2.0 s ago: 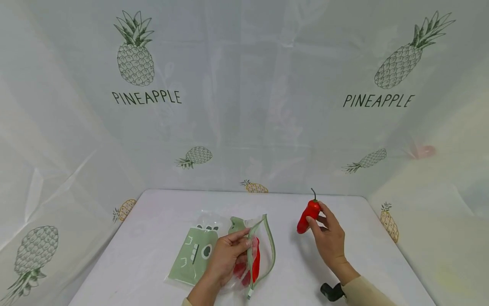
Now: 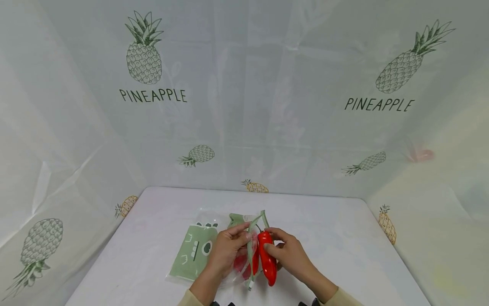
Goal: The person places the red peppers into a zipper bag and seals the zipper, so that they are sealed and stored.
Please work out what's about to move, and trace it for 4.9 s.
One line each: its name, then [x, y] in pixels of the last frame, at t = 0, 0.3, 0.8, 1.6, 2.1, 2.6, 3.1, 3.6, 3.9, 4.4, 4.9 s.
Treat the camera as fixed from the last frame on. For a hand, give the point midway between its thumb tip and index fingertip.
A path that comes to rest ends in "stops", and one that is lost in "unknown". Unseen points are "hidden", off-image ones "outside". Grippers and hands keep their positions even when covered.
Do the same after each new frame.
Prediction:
clear zipper bag with green cartoon print: [222, 248] [223, 250] [227, 252] [225, 249] [227, 250] [228, 251] [228, 252] [228, 251] [231, 250] [240, 239] [254, 227]
red pepper with green stem: [267, 257] [263, 255] [260, 254] [255, 259] [256, 259] [257, 261] [257, 264] [256, 267] [256, 268] [264, 254] [261, 246]
left hand: [253, 231] [256, 233] [260, 237] [255, 233] [254, 235] [257, 240] [259, 243] [264, 247] [267, 251] [268, 273] [248, 254]
right hand: [264, 241] [260, 239] [258, 233] [257, 239] [274, 223] [275, 219] [271, 226] [277, 226] [280, 222] [291, 217] [305, 228]

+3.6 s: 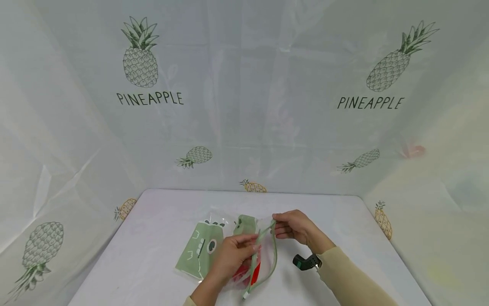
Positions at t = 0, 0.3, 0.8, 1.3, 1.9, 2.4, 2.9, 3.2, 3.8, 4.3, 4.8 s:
clear zipper bag with green cartoon print: [227, 250] [230, 248] [239, 238] [252, 225] [255, 225] [256, 225] [256, 225] [256, 226] [254, 225] [248, 223] [250, 224]
red pepper with green stem: [254, 264] [255, 265] [262, 252] [259, 244] [258, 247] [257, 248] [257, 249] [258, 250] [257, 249] [251, 248] [252, 248]
left hand: [261, 245] [265, 248] [266, 270] [247, 252] [233, 245] [221, 243] [228, 244] [230, 249] [222, 253] [214, 265] [218, 265]
right hand: [274, 223] [277, 220] [288, 215] [301, 225] [302, 247] [302, 252] [301, 253] [300, 253] [298, 256] stops

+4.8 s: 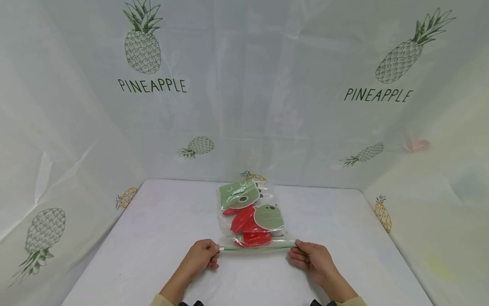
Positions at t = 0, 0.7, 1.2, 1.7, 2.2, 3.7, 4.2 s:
left hand: [219, 255] [222, 250] [222, 249] [224, 250] [224, 251] [227, 248] [226, 246]
right hand: [298, 247] [284, 244] [258, 250] [234, 253] [222, 250] [230, 246] [233, 245]

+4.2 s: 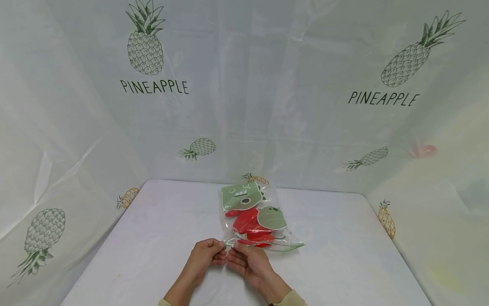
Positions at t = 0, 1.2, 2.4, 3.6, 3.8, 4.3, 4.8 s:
left hand: [226, 250] [224, 248] [222, 246] [220, 246] stops
right hand: [233, 249] [238, 248] [243, 248] [254, 248] [255, 248] [259, 247] [263, 248]

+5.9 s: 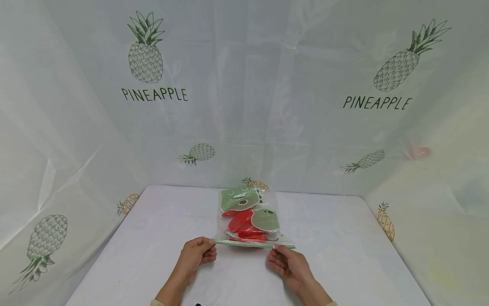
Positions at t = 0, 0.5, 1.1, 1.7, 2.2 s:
left hand: [215, 247] [212, 246] [209, 247] [209, 255] [208, 254]
right hand: [275, 250] [281, 250] [288, 251] [286, 256] [287, 257]

